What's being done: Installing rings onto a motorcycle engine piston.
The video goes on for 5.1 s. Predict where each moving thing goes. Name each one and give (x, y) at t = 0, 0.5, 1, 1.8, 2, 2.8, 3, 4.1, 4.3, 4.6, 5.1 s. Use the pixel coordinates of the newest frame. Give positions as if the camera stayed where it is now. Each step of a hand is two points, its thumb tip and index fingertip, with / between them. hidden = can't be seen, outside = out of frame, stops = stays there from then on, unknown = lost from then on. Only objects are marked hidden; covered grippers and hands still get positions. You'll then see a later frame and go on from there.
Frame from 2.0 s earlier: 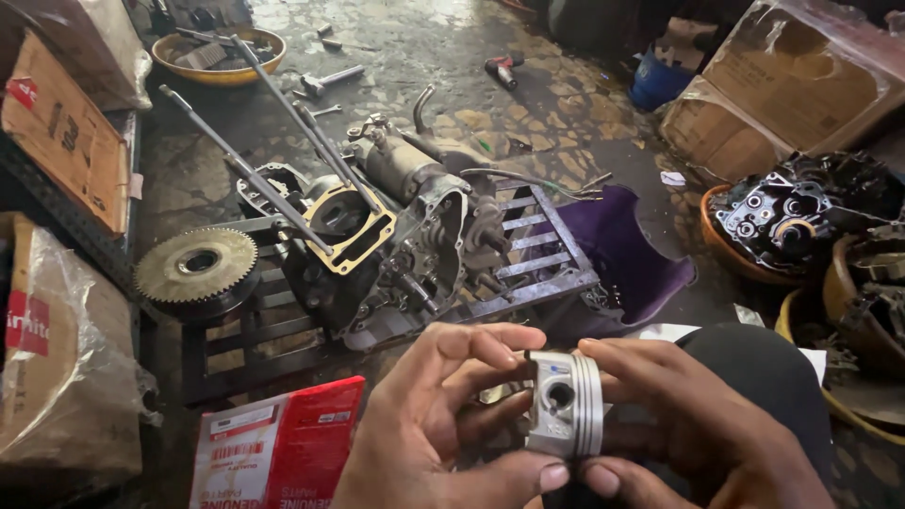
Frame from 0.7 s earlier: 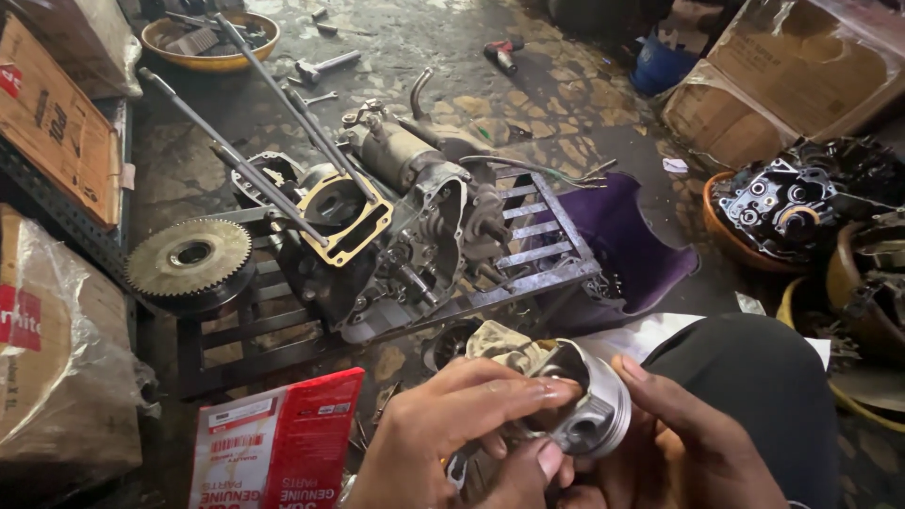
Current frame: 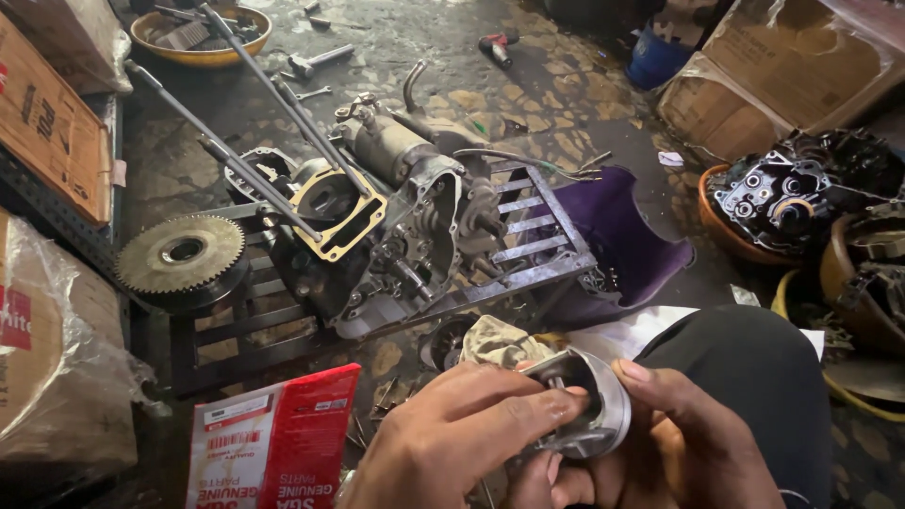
silver engine piston: (580, 403) (572, 399) (540, 400) (452, 359) (447, 361) (441, 339) (475, 342) (456, 352) (458, 351) (458, 349) (433, 351)
thin shiny-edged piston ring: hidden hidden hidden hidden (784, 408) (816, 486) (597, 477) (551, 484) (552, 487) (574, 477) (796, 381)
left hand: (542, 459)/(565, 401) (534, 457)/(559, 407) (475, 369)/(493, 357) (399, 343)/(418, 332) (396, 344)/(416, 333) (386, 332)/(407, 325) (421, 325)/(435, 321) (405, 333)/(427, 329) (407, 332)/(427, 328) (406, 334)/(427, 330) (388, 332)/(410, 336)
right hand: (630, 372)/(543, 384) (669, 408)/(611, 364) (583, 463)/(563, 348) outside (826, 449)/(834, 437) (807, 482)/(812, 464) (657, 483)/(661, 467) (615, 482)/(616, 469) (619, 477)/(624, 466) (649, 458)/(654, 446) (817, 384)/(822, 380)

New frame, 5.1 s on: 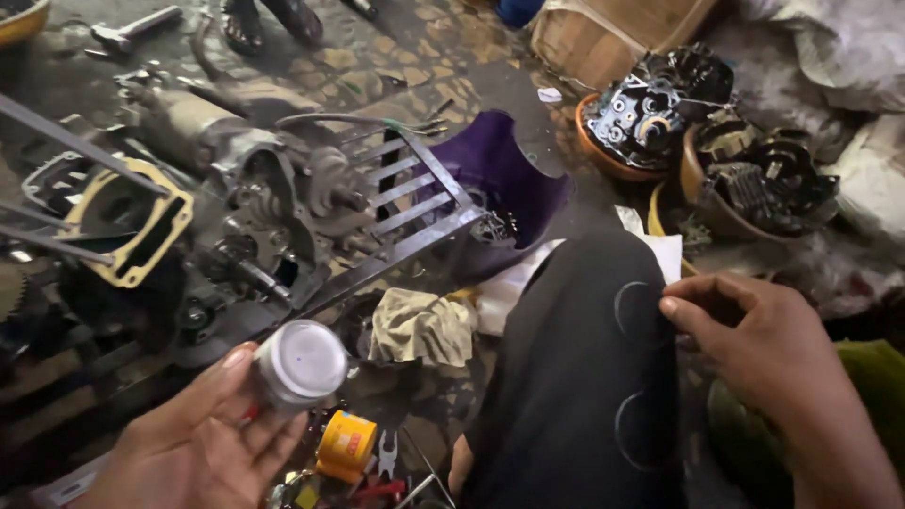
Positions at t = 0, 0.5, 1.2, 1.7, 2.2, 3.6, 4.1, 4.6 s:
silver engine piston: (300, 363) (296, 362) (306, 359) (305, 360) (329, 370) (342, 372) (310, 365) (338, 375)
thin shiny-edged piston ring: (646, 314) (646, 332) stops
thin dark piston ring: (648, 431) (633, 425) (518, 465) (552, 473) (486, 507) (288, 410) (300, 399) (258, 411)
left hand: (235, 357)/(270, 353) (227, 361)/(262, 348) (236, 352)/(272, 345) (237, 351)/(276, 341) (258, 355)/(300, 353) (302, 377)/(304, 350) (301, 391)/(291, 340) (293, 370)/(300, 347)
right hand: (670, 309)/(675, 303) (665, 432)/(672, 416) (582, 491)/(591, 482) (751, 492)/(759, 477) (637, 437)/(635, 406) (421, 405)/(402, 387) (421, 402)/(423, 379) (413, 423)/(399, 391)

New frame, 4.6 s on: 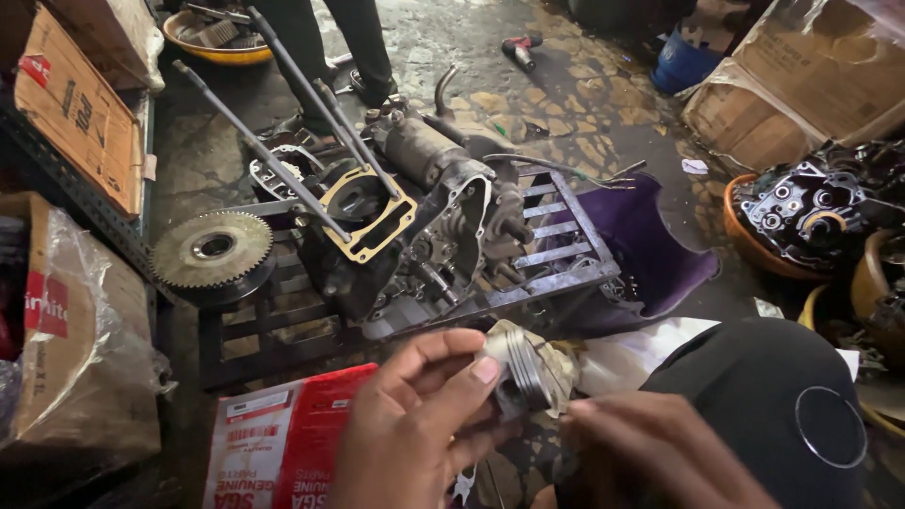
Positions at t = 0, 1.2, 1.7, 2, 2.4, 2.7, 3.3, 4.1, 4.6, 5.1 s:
silver engine piston: (515, 373) (531, 370) (533, 384) (535, 398) (522, 385) (511, 386) (505, 392) stops
thin dark piston ring: (544, 376) (546, 372) (550, 387) (550, 399) (539, 385) (527, 379) (522, 386) stops
left hand: (485, 358)/(480, 341) (535, 405)/(498, 340) (523, 415)/(507, 345) (523, 413)/(517, 358) (516, 405)/(499, 350) (498, 379)/(480, 354) (499, 387)/(480, 358) (496, 377)/(474, 363) (494, 374)/(473, 362) (496, 378)/(474, 356)
right hand: (582, 435)/(584, 402) (556, 445)/(567, 410) (584, 441)/(584, 430) (592, 440)/(596, 419) (563, 448)/(571, 423) (556, 435)/(559, 414) (544, 436)/(554, 415) (537, 433)/(551, 413) (537, 439)/(545, 411) (549, 435)/(553, 410)

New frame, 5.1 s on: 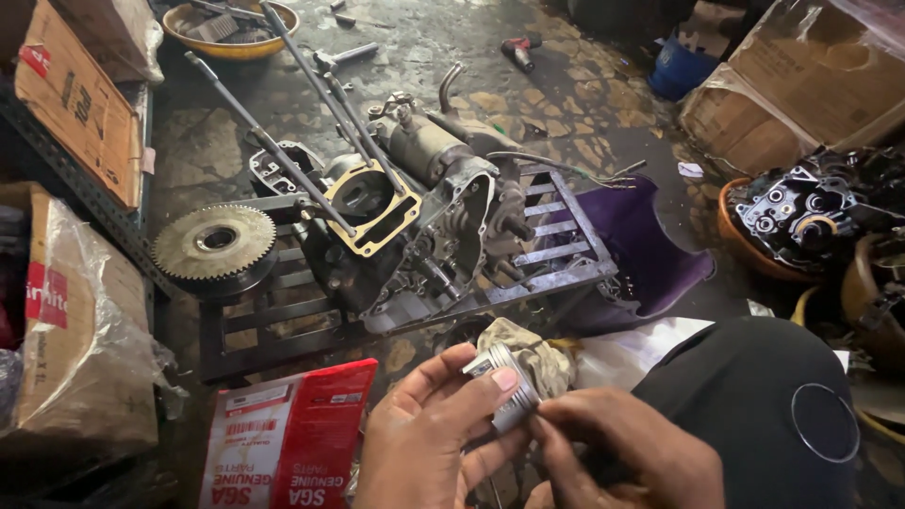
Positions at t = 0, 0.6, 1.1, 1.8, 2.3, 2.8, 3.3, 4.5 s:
silver engine piston: (502, 387) (518, 396) (533, 419) (545, 406) (545, 407) (542, 417) (544, 414) (556, 434)
thin dark piston ring: (519, 382) (535, 394) (550, 420) (562, 406) (562, 406) (559, 418) (561, 416) hidden
left hand: (496, 374)/(473, 352) (495, 384)/(506, 353) (513, 420)/(533, 364) (527, 437)/(539, 362) (529, 434)/(540, 364) (530, 445)/(543, 366) (531, 442)/(540, 369) (493, 369)/(496, 358)
right hand: (548, 431)/(553, 406) (568, 449)/(561, 337) (564, 471)/(546, 363) (563, 456)/(559, 361) (556, 454)/(556, 365) (557, 461)/(558, 374) (559, 459)/(559, 372) (608, 445)/(572, 397)

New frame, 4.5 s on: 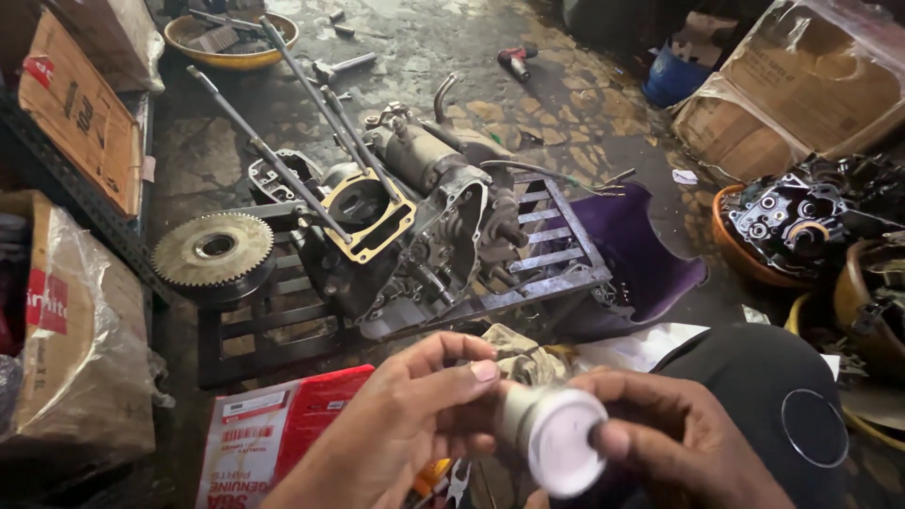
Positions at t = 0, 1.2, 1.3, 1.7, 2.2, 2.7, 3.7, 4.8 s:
silver engine piston: (554, 438) (468, 333) (468, 336) (469, 338) (470, 341) (471, 337) (503, 347) (493, 343)
thin shiny-edged piston ring: (814, 428) (820, 399) (792, 419) (682, 495) (809, 377) (808, 375) (532, 343) (648, 320)
left hand: (492, 373)/(495, 362) (409, 326)/(429, 305) (408, 324)/(429, 301) (411, 324)/(428, 306) (413, 326)/(430, 308) (414, 321)/(429, 308) (445, 331)/(457, 318) (438, 320)/(449, 316)
right hand: (606, 449)/(570, 402) (786, 406)/(805, 401) (798, 419)/(806, 413) (729, 488)/(723, 505) (862, 413)/(854, 386) (770, 390)/(794, 375) (530, 396)/(530, 370) (661, 413)/(688, 379)

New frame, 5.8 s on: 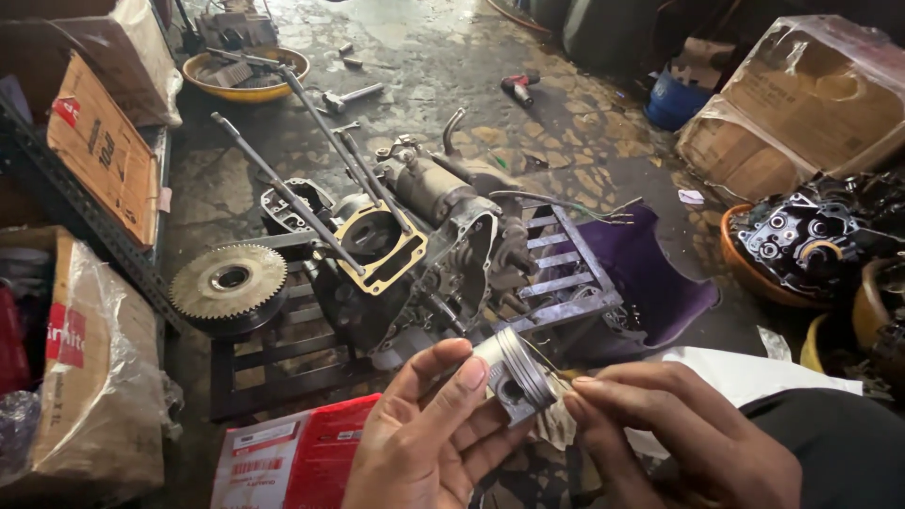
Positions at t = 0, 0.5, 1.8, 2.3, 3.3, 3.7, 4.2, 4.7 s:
silver engine piston: (513, 375) (515, 380) (522, 387) (518, 392) (490, 394) (491, 399) stops
thin shiny-edged piston ring: (549, 368) (543, 374) (539, 390) (533, 395) (506, 389) (508, 395) stops
left hand: (468, 362)/(466, 343) (475, 369)/(472, 347) (515, 414)/(485, 353) (504, 403)/(479, 351) (485, 387)/(457, 361) (488, 386)/(455, 370) (490, 385)/(454, 372) (483, 384)/(451, 376)
right hand: (579, 409)/(582, 383) (562, 428)/(567, 406) (566, 452)/(570, 433) (556, 459)/(556, 432) (534, 444)/(537, 410) (517, 438)/(538, 424) (512, 432)/(533, 418) (522, 436)/(533, 414)

